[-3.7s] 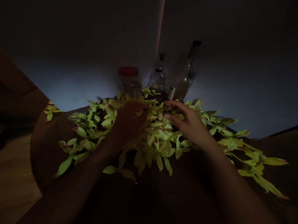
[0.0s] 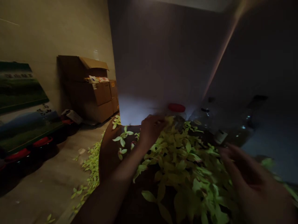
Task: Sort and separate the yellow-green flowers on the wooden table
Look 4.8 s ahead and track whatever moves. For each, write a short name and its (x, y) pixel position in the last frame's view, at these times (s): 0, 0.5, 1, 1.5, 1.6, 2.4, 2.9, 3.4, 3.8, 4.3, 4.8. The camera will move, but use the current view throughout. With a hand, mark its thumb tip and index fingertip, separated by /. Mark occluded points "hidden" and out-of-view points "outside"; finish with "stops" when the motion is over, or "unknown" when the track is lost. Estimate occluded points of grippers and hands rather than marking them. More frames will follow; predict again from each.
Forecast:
left hand: (165, 122)/(163, 122) (206, 158)/(204, 158) (199, 157)/(203, 156) (200, 157)/(202, 155) (201, 157)/(203, 156) (207, 159)/(205, 158) (205, 157)/(204, 159) (203, 160)/(202, 158) (199, 157)/(199, 159) (205, 157)/(204, 157) (202, 158)/(200, 162)

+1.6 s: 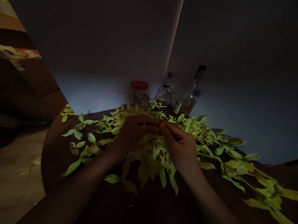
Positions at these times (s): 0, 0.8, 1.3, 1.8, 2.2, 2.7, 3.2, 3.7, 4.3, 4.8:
yellow-green flower: hidden hidden hidden (162, 128) (159, 127) (162, 125) (162, 125) (168, 123) (171, 122) (175, 119)
yellow-green flower: hidden hidden hidden hidden hidden hidden hidden (155, 118) (148, 114) (141, 109)
left hand: (158, 127)/(159, 125) (161, 126)/(160, 127) (161, 126)/(160, 128) (160, 129)/(159, 127) (157, 128)/(157, 129) (160, 126)/(160, 126) (158, 128)/(158, 131) (149, 117)/(150, 121) (132, 108)/(138, 112) unknown
right hand: (161, 126)/(157, 120) (159, 127)/(156, 120) (164, 132)/(162, 124) (166, 131)/(161, 121) (163, 132)/(160, 122) (164, 131)/(162, 120) (164, 132)/(162, 120) (171, 124)/(171, 120) (178, 122)/(178, 119) (180, 120)/(182, 119)

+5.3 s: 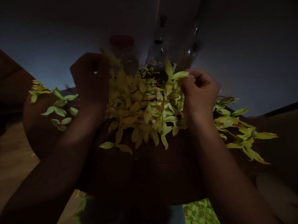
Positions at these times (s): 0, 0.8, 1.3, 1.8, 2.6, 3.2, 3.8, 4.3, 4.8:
yellow-green flower: (172, 77) (149, 91) (158, 91) (160, 83) (151, 92) (147, 91) (147, 92) (153, 90) (165, 87)
left hand: (101, 63)/(107, 64) (151, 88)/(147, 89) (117, 60)/(121, 72) (118, 65)/(114, 59) (144, 88)/(145, 92) (148, 90)/(146, 91) (144, 87)/(144, 91) (141, 82)/(141, 86) unknown
right hand: (187, 75)/(186, 73) (153, 95)/(148, 88) (159, 90)/(159, 86) (168, 85)/(168, 84) (149, 90)/(144, 88) (150, 91)/(145, 86) (149, 90)/(143, 87) (151, 92)/(151, 87) (168, 84)/(170, 82)

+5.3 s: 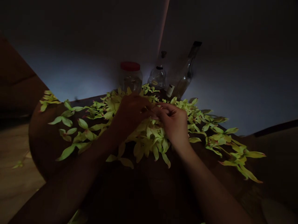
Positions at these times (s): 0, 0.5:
left hand: (158, 111)/(151, 111) (151, 107)/(152, 109)

